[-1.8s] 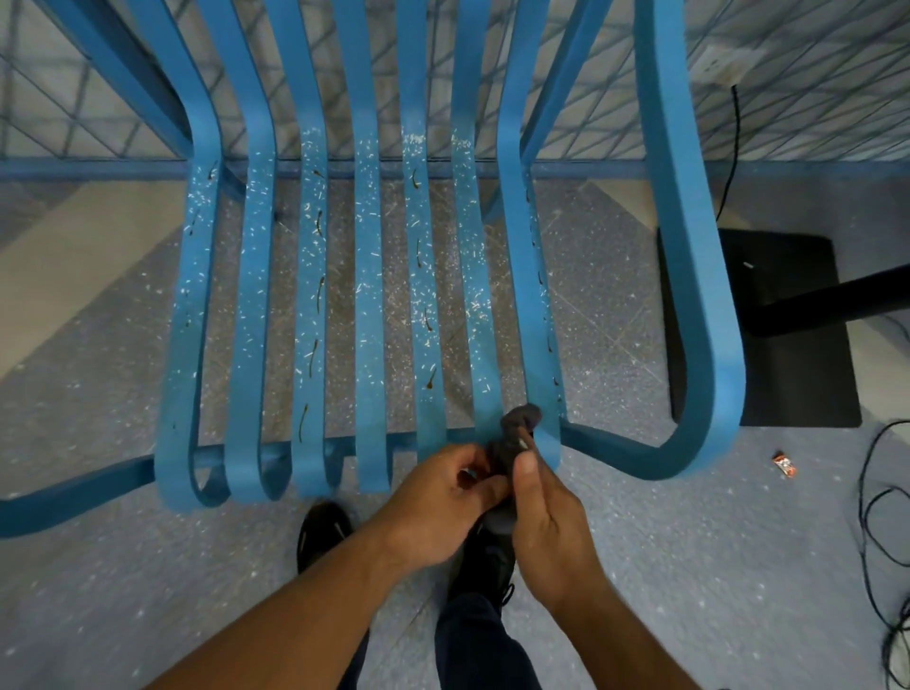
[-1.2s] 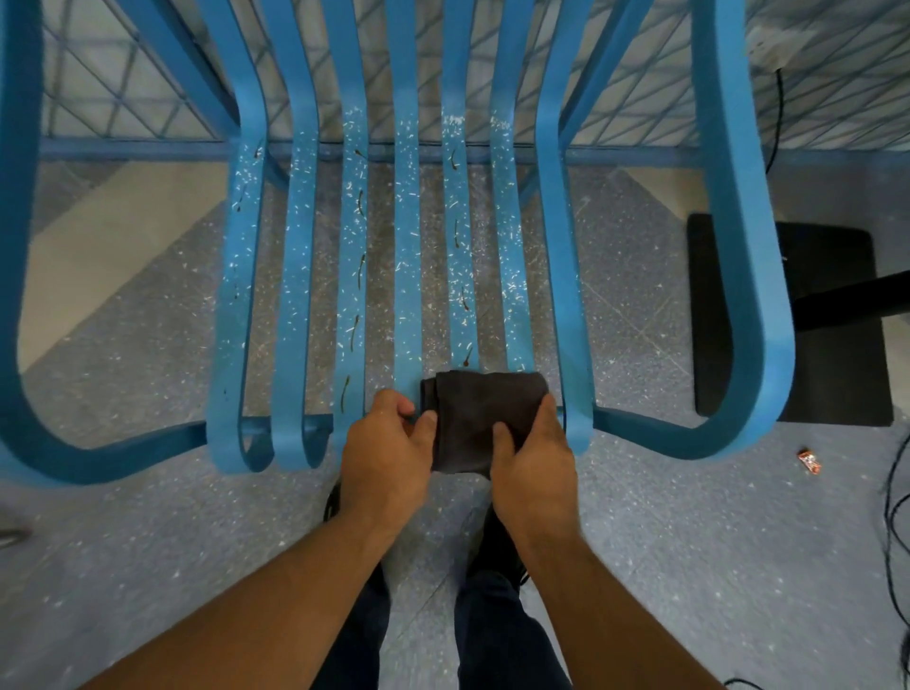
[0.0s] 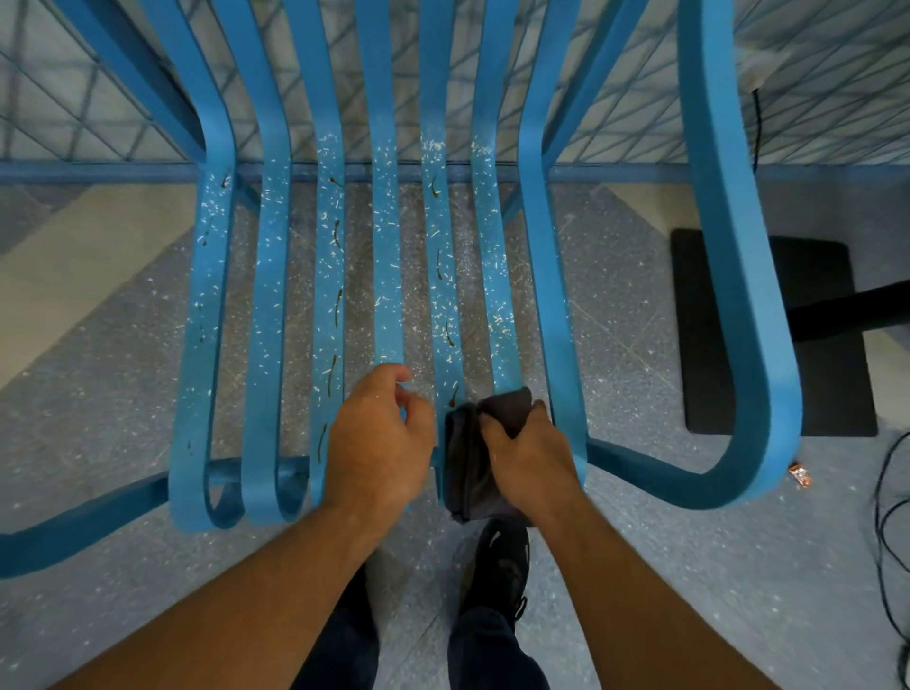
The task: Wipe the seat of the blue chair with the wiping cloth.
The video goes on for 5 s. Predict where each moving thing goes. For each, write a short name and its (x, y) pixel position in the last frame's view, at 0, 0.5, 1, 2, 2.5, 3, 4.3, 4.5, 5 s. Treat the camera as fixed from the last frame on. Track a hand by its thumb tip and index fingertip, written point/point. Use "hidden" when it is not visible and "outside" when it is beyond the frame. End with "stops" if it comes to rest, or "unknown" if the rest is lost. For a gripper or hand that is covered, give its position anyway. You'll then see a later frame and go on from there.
dark wiping cloth: (478, 448) (470, 438) (477, 430) (485, 395) (490, 382) (495, 361) (484, 263) (488, 315) (481, 250)
left hand: (415, 386)/(408, 363) (407, 371)/(407, 349) (415, 352)/(412, 336) (424, 295)/(419, 287) (423, 286)/(419, 278) (410, 268)/(391, 243) (398, 273)/(389, 272) stops
right hand: (481, 416)/(522, 400) (490, 380)/(510, 409) (485, 393)/(514, 405) (464, 376)/(502, 351) (471, 382)/(518, 347) (479, 355)/(514, 323) (478, 245)/(499, 255) (471, 316)/(515, 273) (475, 231)/(497, 262)

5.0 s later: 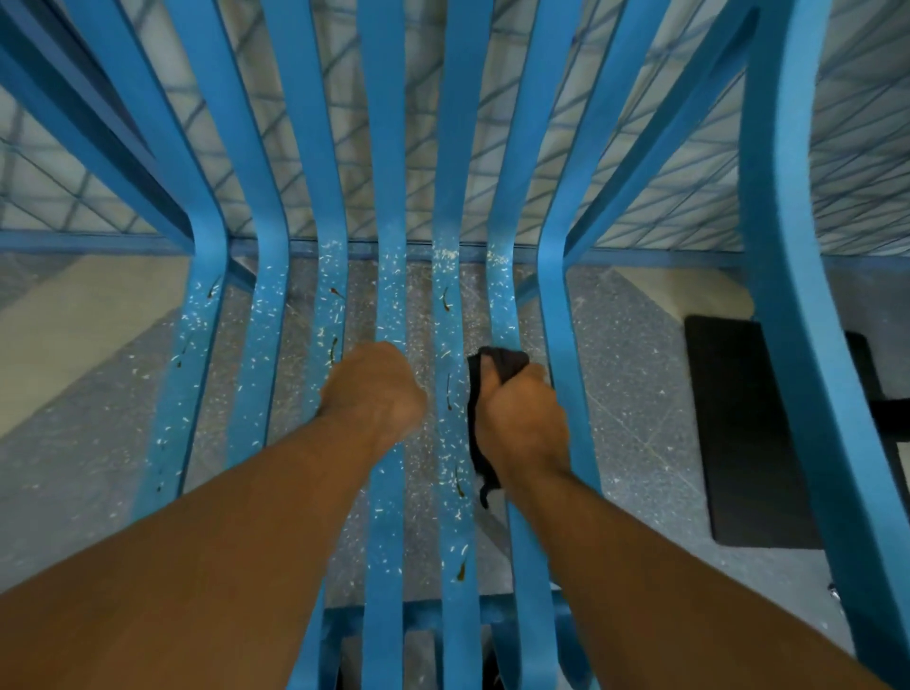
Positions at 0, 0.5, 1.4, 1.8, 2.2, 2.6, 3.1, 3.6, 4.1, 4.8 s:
dark wiping cloth: (495, 370) (496, 392) (495, 380) (488, 303) (487, 265) (489, 315) (486, 245) (485, 332) (487, 247) (494, 357)
left hand: (400, 393)/(395, 404) (402, 393)/(398, 402) (404, 391)/(394, 402) (414, 315)/(395, 333) (416, 312)/(395, 331) (416, 311)/(398, 332) (415, 313)/(396, 330) (416, 314)/(394, 331) (415, 314)/(398, 331) (401, 328)/(391, 333)
right hand: (489, 352)/(512, 380) (480, 393)/(528, 351) (480, 373)/(518, 346) (482, 286)/(503, 303) (505, 227)/(510, 237) (511, 284)/(521, 293) (489, 218)/(518, 206) (500, 296)/(504, 324) (481, 222)/(510, 225) (485, 339)/(496, 358)

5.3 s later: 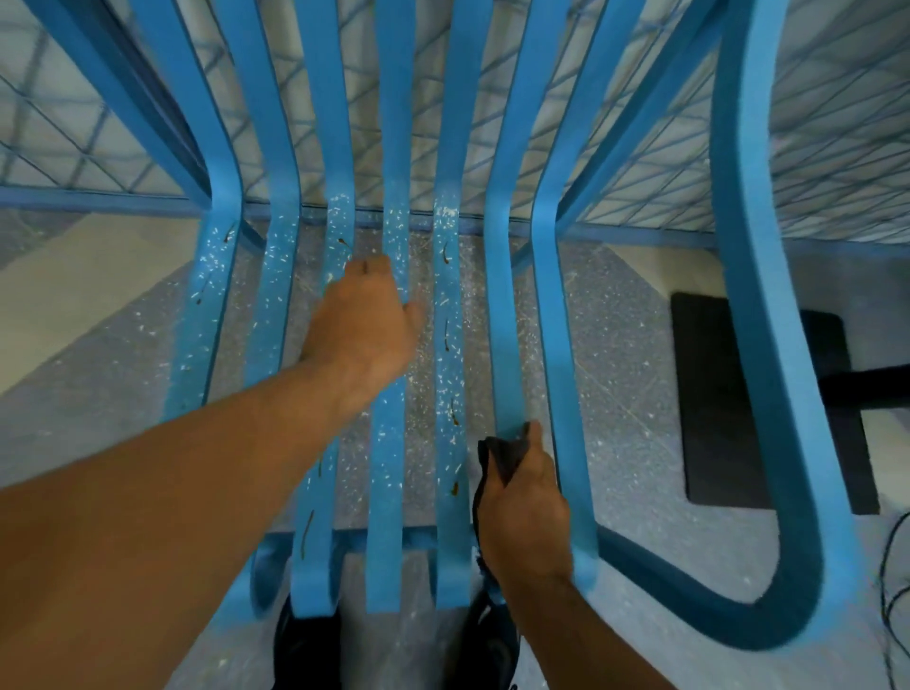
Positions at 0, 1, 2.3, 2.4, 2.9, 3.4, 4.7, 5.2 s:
dark wiping cloth: (502, 458) (525, 570) (443, 536) (442, 531) (442, 536) (442, 533) (430, 473) (428, 440)
left hand: (418, 294)/(387, 262) (511, 580)/(520, 607) (370, 488)/(366, 495) (379, 514)/(376, 526) (364, 505)/(364, 506) (370, 452)/(358, 431) (352, 360)/(318, 355) (343, 363)/(331, 382)
right hand: (488, 447)/(522, 420) (491, 601)/(523, 526) (422, 537)/(483, 495) (420, 536)/(482, 494) (420, 549)/(459, 529) (406, 524)/(458, 508) (437, 454)/(468, 440) (439, 411)/(456, 449)

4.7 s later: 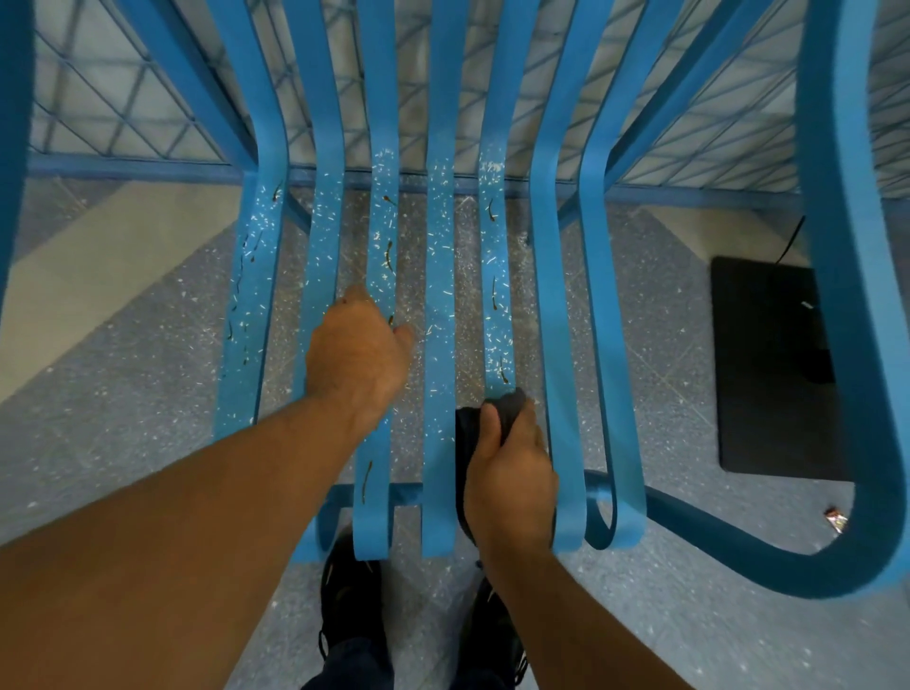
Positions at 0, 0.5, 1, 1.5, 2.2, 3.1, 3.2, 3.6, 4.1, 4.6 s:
dark wiping cloth: (481, 427) (478, 396) (478, 362) (487, 392) (490, 366) (477, 304) (473, 290) (487, 277) (470, 228) (481, 220)
left hand: (406, 316)/(370, 312) (393, 320)/(384, 338) (395, 327)/(377, 327) (388, 330)/(374, 322) (391, 332)/(370, 320) (410, 265)/(385, 271) (400, 266)/(380, 272) (404, 262)/(389, 264) (397, 270)/(377, 258) (402, 219)/(390, 224)
right hand: (489, 408)/(516, 397) (491, 367)/(505, 405) (484, 335)/(503, 371) (475, 378)/(500, 401) (474, 363)/(519, 345) (477, 279)/(499, 298) (482, 252)/(499, 281) (465, 288)/(510, 243) (491, 184)/(501, 219) (472, 200)/(499, 206)

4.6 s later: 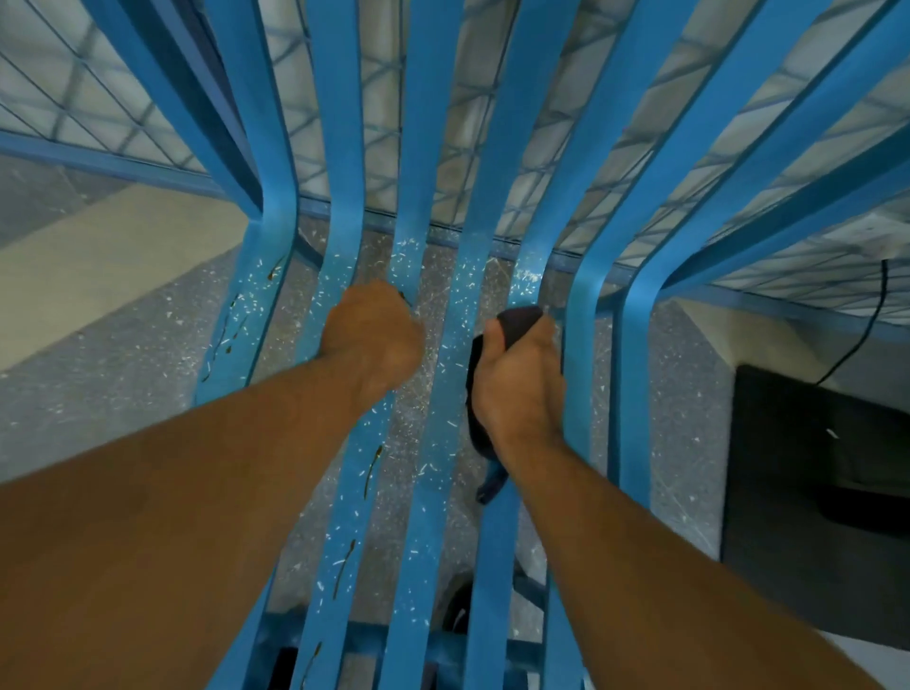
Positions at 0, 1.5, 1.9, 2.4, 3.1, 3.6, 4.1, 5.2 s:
dark wiping cloth: (505, 334) (513, 252) (497, 322) (503, 294) (494, 382) (495, 393) (487, 483) outside
left hand: (414, 322)/(398, 334) (415, 318)/(398, 324) (421, 320)/(402, 327) (419, 319)/(401, 321) (411, 328)/(395, 332) (403, 379)/(378, 387) (393, 446)/(366, 460) (346, 673)/(311, 603)
right hand: (498, 314)/(527, 319) (514, 211)/(563, 209) (509, 286)/(521, 316) (509, 256)/(529, 275) (507, 355)/(511, 367) (495, 367)/(519, 383) (478, 470)/(513, 465) outside/(518, 617)

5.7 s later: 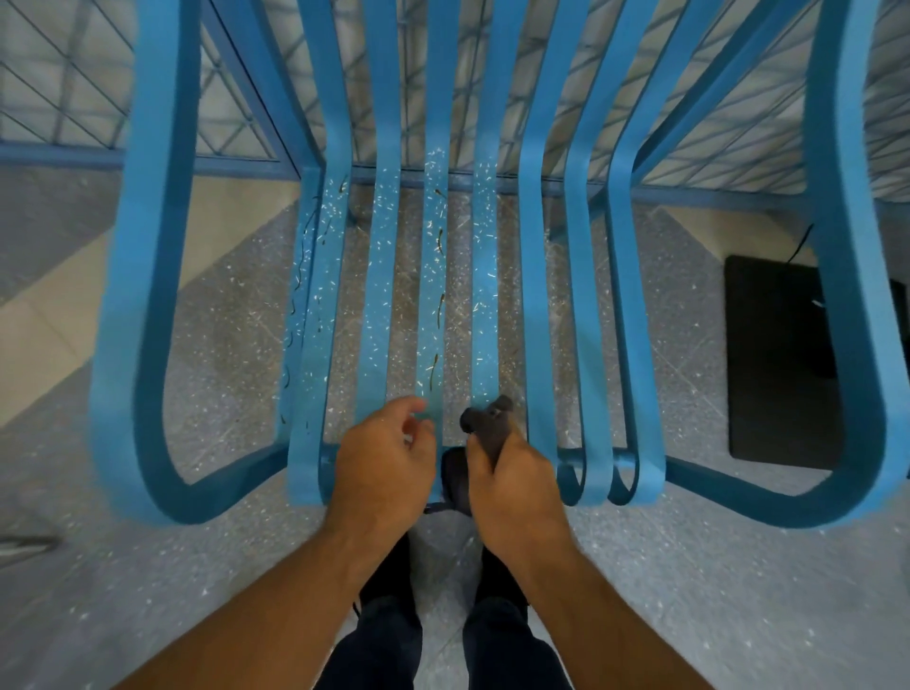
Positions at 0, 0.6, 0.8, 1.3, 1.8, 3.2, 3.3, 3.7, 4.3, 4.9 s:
dark wiping cloth: (483, 438) (478, 476) (475, 485) (476, 561) (477, 451) (465, 364) (465, 366) (469, 309) (472, 332) (472, 291)
left hand: (425, 413)/(426, 391) (471, 449)/(477, 443) (466, 456)/(467, 456) (461, 488)/(451, 498) (421, 388)/(410, 370) (389, 323)/(350, 291) (391, 314)/(347, 283) (397, 305)/(382, 324) (382, 320)/(383, 329) (389, 319)/(385, 332)
right hand: (472, 431)/(485, 412) (498, 451)/(485, 415) (491, 462)/(489, 451) (526, 494)/(531, 485) (488, 442)/(522, 404) (471, 330)/(499, 365) (478, 331)/(500, 368) (463, 290)/(497, 306) (461, 323)/(500, 315) (460, 275)/(506, 258)

